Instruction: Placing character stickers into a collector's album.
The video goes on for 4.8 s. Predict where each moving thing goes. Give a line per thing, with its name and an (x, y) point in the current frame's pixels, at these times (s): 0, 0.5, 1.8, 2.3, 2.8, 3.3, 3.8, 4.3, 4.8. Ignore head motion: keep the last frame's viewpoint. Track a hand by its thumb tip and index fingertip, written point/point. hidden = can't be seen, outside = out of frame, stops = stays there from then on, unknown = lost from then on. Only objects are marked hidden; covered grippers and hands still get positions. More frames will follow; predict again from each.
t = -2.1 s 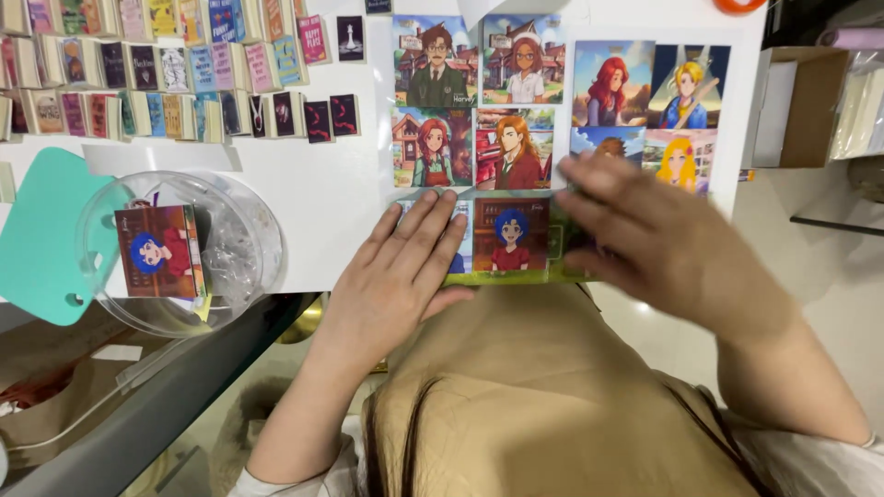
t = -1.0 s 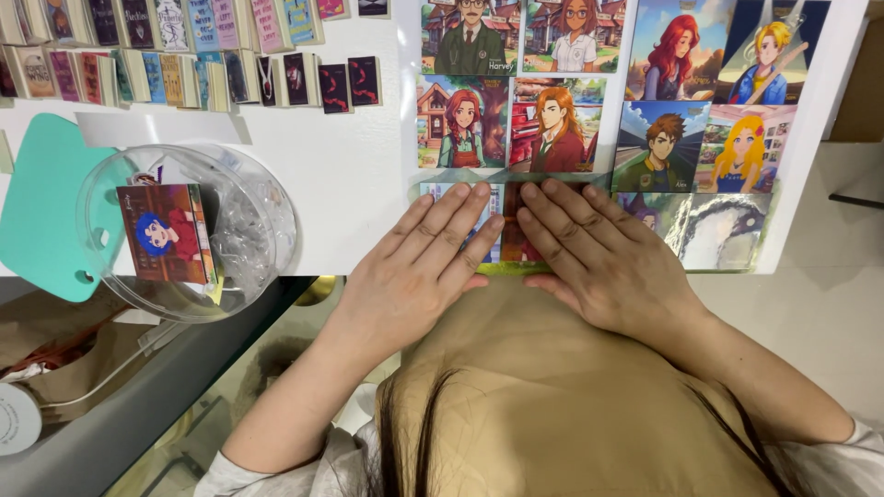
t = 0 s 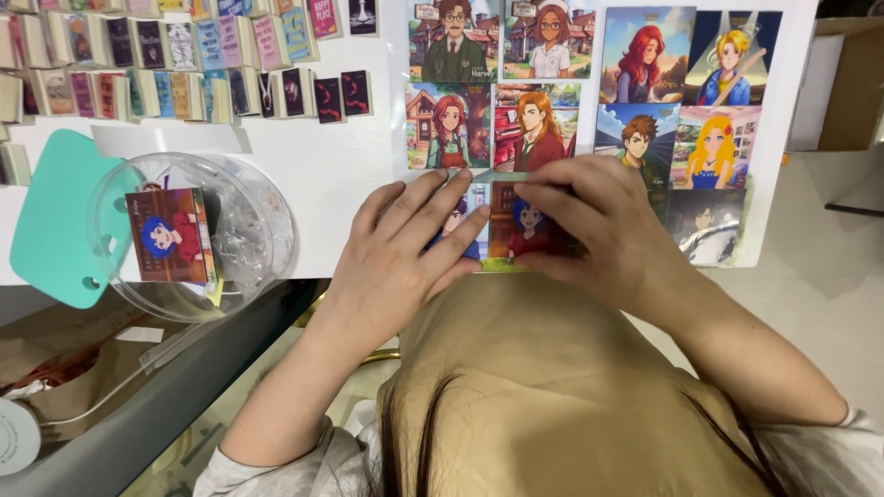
right hand: (526, 261)/(520, 191) (519, 260)/(528, 191) (537, 268)/(538, 231) (546, 271)/(540, 210) (552, 264)/(542, 204) (543, 265)/(534, 209) (639, 200)/(630, 183) (524, 264)/(503, 216) (521, 264)/(508, 220)

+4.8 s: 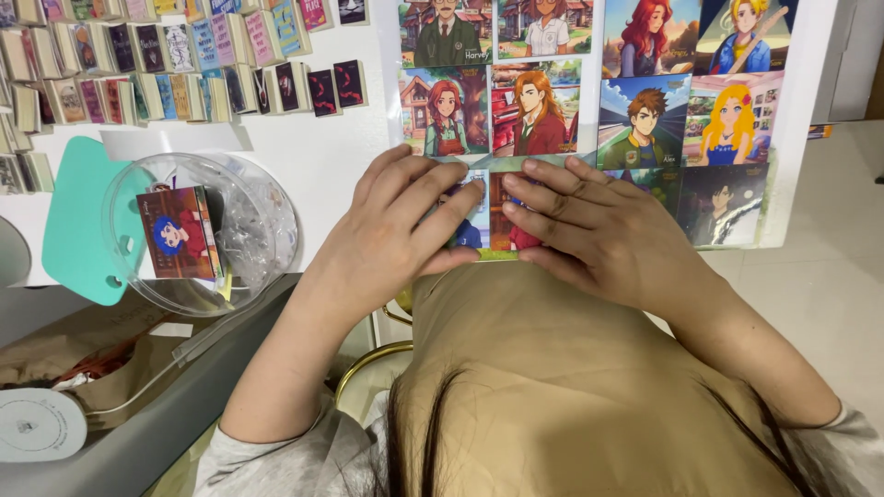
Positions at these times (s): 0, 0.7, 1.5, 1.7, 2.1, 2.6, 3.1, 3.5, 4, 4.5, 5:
dark-haired man in blue hoodie sticker: (457, 213) (455, 212) (455, 215) (453, 214) hidden hidden hidden hidden hidden hidden (426, 223)
long-haired man in red coat sticker: (535, 109) (535, 109) (535, 109) (535, 109) (531, 114) (534, 113) (530, 123) (527, 120) (498, 129) stops
red-haired girl in green overalls sticker: (443, 112) (443, 112) (443, 112) (443, 112) (443, 112) (443, 112) (443, 112) (443, 112) (443, 112) (430, 118) (412, 151)
left hand: (477, 257)/(475, 182) (473, 250)/(456, 200) (473, 260)/(463, 207) (474, 258)/(480, 204) (498, 256)/(505, 194) (496, 252)/(506, 196) (500, 248)/(508, 191) (498, 246)/(506, 189) (486, 245)/(489, 193) (475, 248)/(466, 206) (388, 174)/(328, 96)
right hand: (525, 250)/(510, 205) (523, 254)/(508, 206) (522, 255)/(508, 206) (523, 257)/(508, 205) (546, 159)/(539, 109) (547, 155)/(546, 106) (545, 165)/(534, 127) (539, 158)/(528, 130) (480, 153)/(465, 106) (458, 143)/(427, 88) (435, 140)/(414, 115)

